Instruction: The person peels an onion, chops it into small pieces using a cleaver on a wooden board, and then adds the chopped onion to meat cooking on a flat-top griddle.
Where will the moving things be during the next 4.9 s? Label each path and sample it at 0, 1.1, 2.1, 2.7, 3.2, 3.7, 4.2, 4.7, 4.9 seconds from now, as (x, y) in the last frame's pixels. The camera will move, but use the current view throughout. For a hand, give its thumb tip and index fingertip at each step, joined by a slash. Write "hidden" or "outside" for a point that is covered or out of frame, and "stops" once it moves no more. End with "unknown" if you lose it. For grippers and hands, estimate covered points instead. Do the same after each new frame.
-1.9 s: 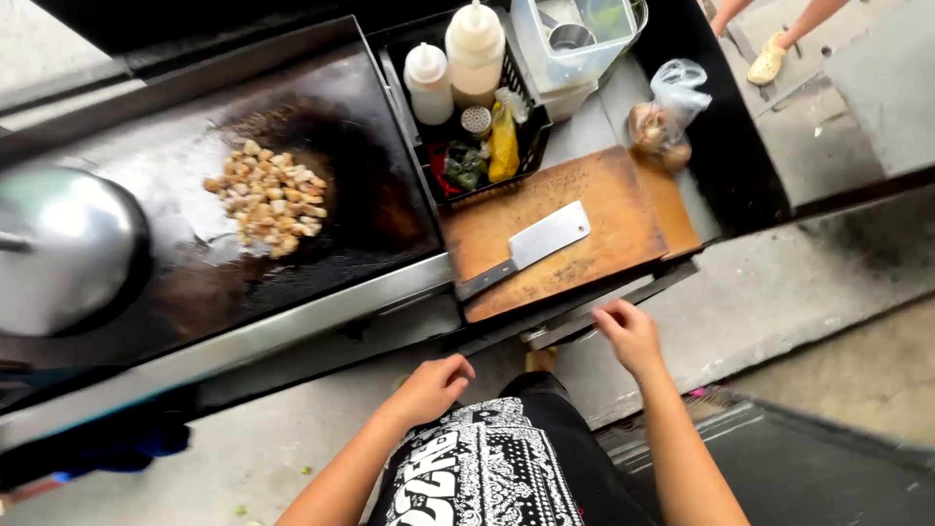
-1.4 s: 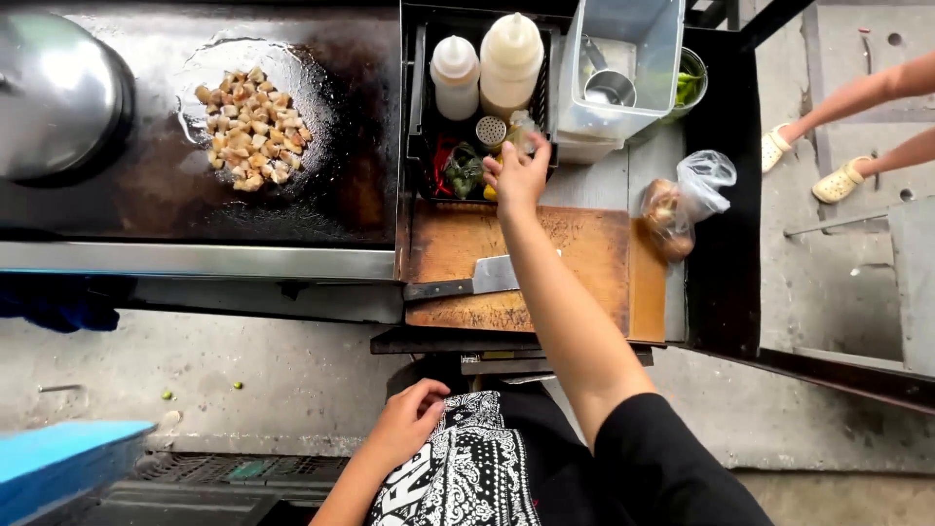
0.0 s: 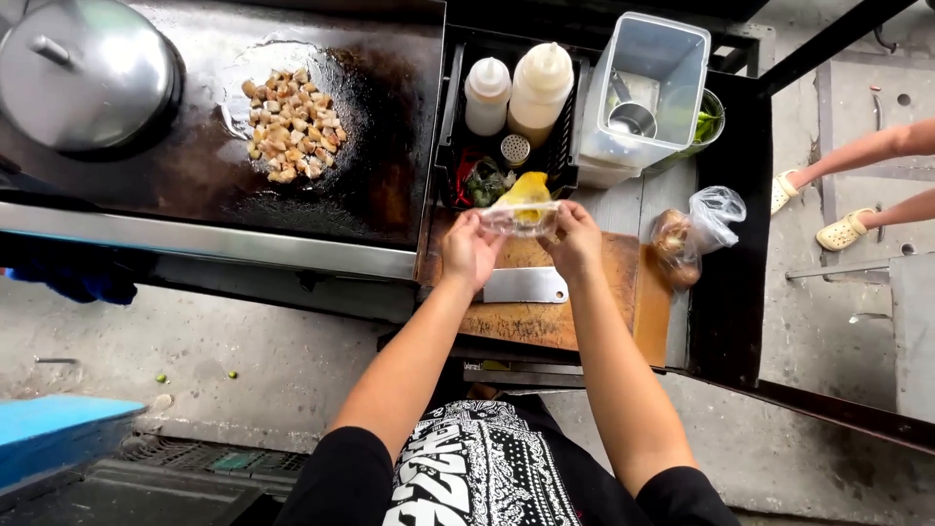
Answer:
plastic bag of yellow margarine: (523, 207) (569, 327) (568, 322) (587, 327) (581, 327) (577, 328) (589, 323) (593, 313) (596, 313)
long metal spoon: hidden hidden (537, 309) hidden hidden (551, 292) (565, 305) (334, 214) (264, 216)
dollop of yellow margarine: hidden hidden hidden hidden hidden hidden hidden (396, 182) (318, 190)
left hand: (475, 216)/(481, 215) (535, 284)/(564, 301) (519, 283)/(560, 289) (576, 329)/(579, 330) (569, 334)/(583, 334) (547, 287)/(560, 283) (555, 303)/(561, 305) (273, 239)/(275, 234) (210, 229)/(208, 229)
right hand: (559, 207)/(555, 206) (608, 344)/(597, 334) (617, 331)/(607, 311) (635, 364)/(626, 305) (617, 372)/(621, 307) (602, 366)/(622, 309) (610, 357)/(636, 299) stops

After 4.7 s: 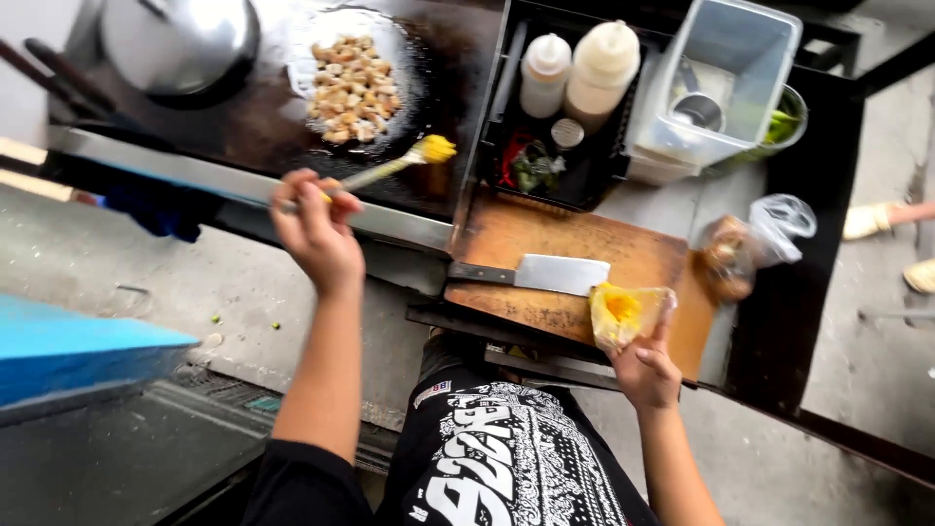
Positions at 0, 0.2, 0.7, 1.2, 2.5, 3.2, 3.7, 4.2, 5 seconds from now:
plastic bag of yellow margarine: (625, 314) (627, 315) (628, 316) (626, 319) (629, 317) (629, 318) (632, 318) (622, 319) (626, 293)
long metal spoon: (373, 174) (310, 171) (322, 177) (318, 173) (343, 181) (356, 164) (360, 154) hidden hidden
dollop of yellow margarine: (435, 149) (365, 152) (371, 153) (372, 149) (383, 141) (388, 126) (390, 122) (383, 131) (383, 131)
left hand: (313, 190)/(315, 186) (261, 177)/(259, 177) (290, 203)/(285, 201) (286, 197)/(282, 191) (318, 193)/(327, 222) (335, 192)/(323, 211) (345, 190)/(339, 201) (474, 276)/(461, 296) (618, 220)/(591, 239)
right hand: (634, 354)/(671, 295) (634, 354)/(672, 295) (625, 352)/(662, 300) (617, 355)/(655, 308) (640, 361)/(663, 301) (638, 362)/(665, 305) (642, 362)/(668, 305) (648, 358)/(673, 303) (679, 324)/(673, 259)

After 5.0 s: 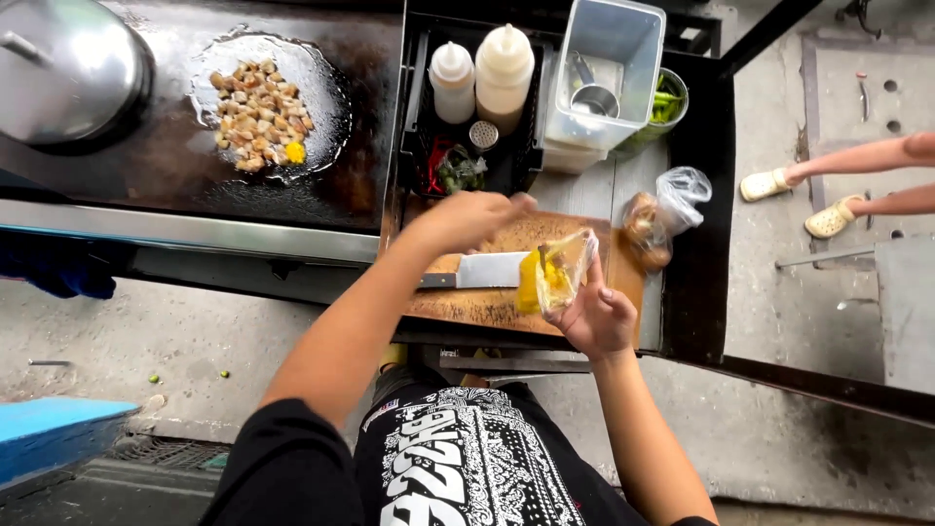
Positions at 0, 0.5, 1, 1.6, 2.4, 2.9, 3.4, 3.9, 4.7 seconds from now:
plastic bag of yellow margarine: (555, 275) (513, 155) (592, 189) (562, 205) (579, 211) stops
blue cloth: (61, 273) (61, 273) (61, 273) (61, 273) (61, 273) (61, 273) (61, 273) (24, 275) (92, 320)
left hand: (526, 204)/(510, 227) (351, 264)/(411, 281) (398, 272)/(442, 299) (402, 290)/(444, 315) (391, 277)/(442, 294) (431, 250)/(485, 269) (262, 330)/(270, 318) outside (18, 337)/(17, 313)
right hand: (599, 293)/(586, 234) (548, 154)/(539, 108) (633, 194)/(627, 150) (595, 221)/(587, 206) (613, 224)/(610, 216) (632, 247)/(625, 247) (478, 311)/(476, 275) (278, 366)/(293, 336) (23, 370)/(43, 330)

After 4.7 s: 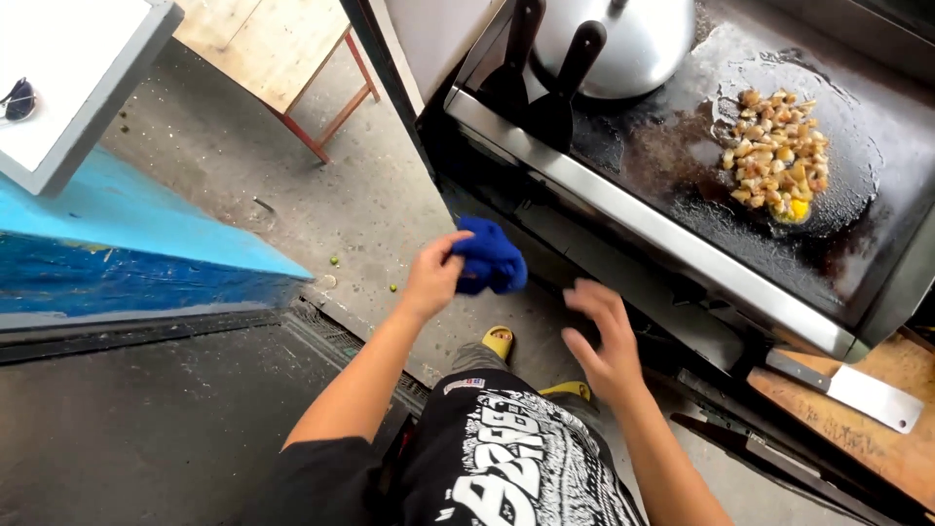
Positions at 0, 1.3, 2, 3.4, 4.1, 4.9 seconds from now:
blue cloth: (488, 257) (601, 284) (552, 264) (539, 257) (462, 160) (454, 187)
left hand: (463, 256)/(473, 236) (505, 308)/(510, 274) (517, 277)/(537, 247) (395, 255)/(453, 239) (474, 192)/(443, 162) (486, 212)/(478, 185)
right hand: (565, 331)/(569, 294) (643, 271)/(651, 262) (548, 329)/(533, 295) (537, 264)/(554, 248) (581, 345)/(580, 319) (657, 500)/(615, 496)

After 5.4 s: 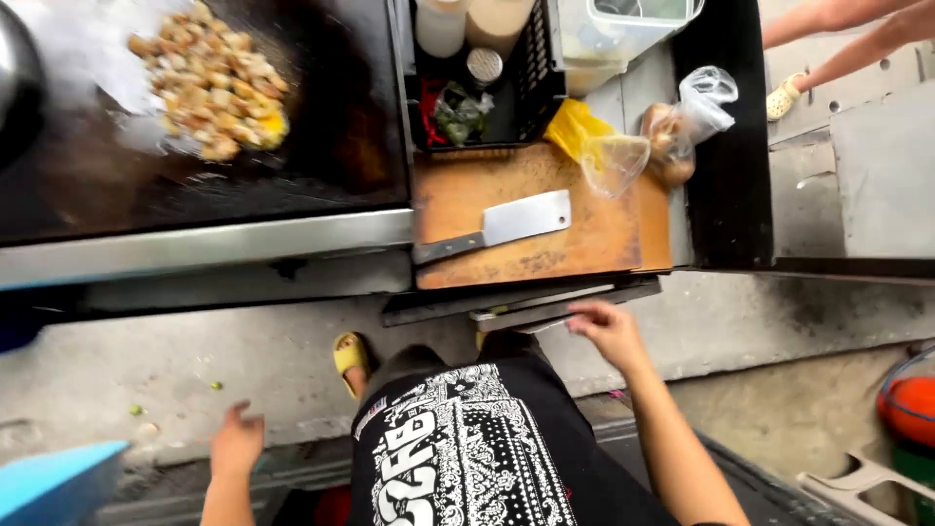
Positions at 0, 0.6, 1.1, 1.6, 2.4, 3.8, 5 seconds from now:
black-handled cleaver: (505, 225) (505, 225) (505, 225) (510, 223) (477, 240) (494, 235) (509, 233)
green chili pepper: hidden hidden outside (655, 168) (517, 245) (521, 249) (522, 250)
green chili pepper: hidden hidden outside (614, 207) (580, 227) stops
left hand: (267, 419)/(262, 404) (370, 446)/(367, 441) (399, 400)/(396, 389) (500, 261)/(506, 249) (470, 285)/(467, 265) (495, 280)/(486, 251) (504, 273)/(496, 246)
right hand: (571, 326)/(572, 307) outside outside (618, 202)/(622, 189) (513, 264)/(513, 251) (510, 264)/(520, 268) (509, 268)/(517, 266)

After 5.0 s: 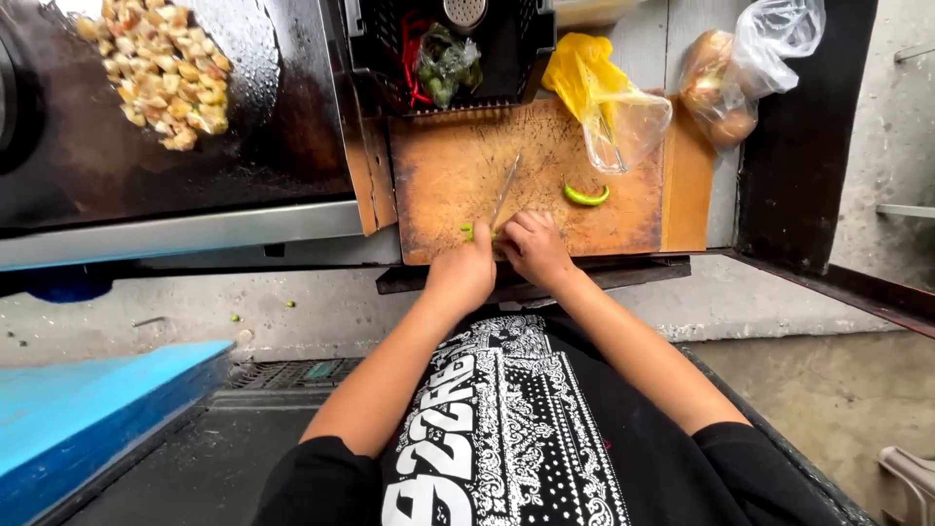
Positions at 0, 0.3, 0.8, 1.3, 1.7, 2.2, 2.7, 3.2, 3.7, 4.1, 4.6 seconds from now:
black-handled cleaver: (501, 200) (500, 196) (504, 194) (508, 190) (509, 188) (511, 190) (488, 185) (505, 192) (502, 191) (504, 192) (506, 199)
green chili pepper: (492, 234) (495, 229) (500, 234) (477, 229) (470, 220) stops
green chili pepper: (586, 197) (586, 197) (586, 197) (586, 197) (586, 197) (586, 197) (583, 195) (523, 232) (511, 236) stops
right hand: (498, 239)/(505, 239) (511, 238)/(520, 248) (514, 238)/(519, 248) (517, 237)/(518, 239) (517, 239)/(518, 236) (521, 237)/(523, 232) (587, 210)/(593, 188) (529, 234)/(534, 231) (519, 238)/(515, 233) (515, 238)/(512, 239) (516, 239)/(517, 244)

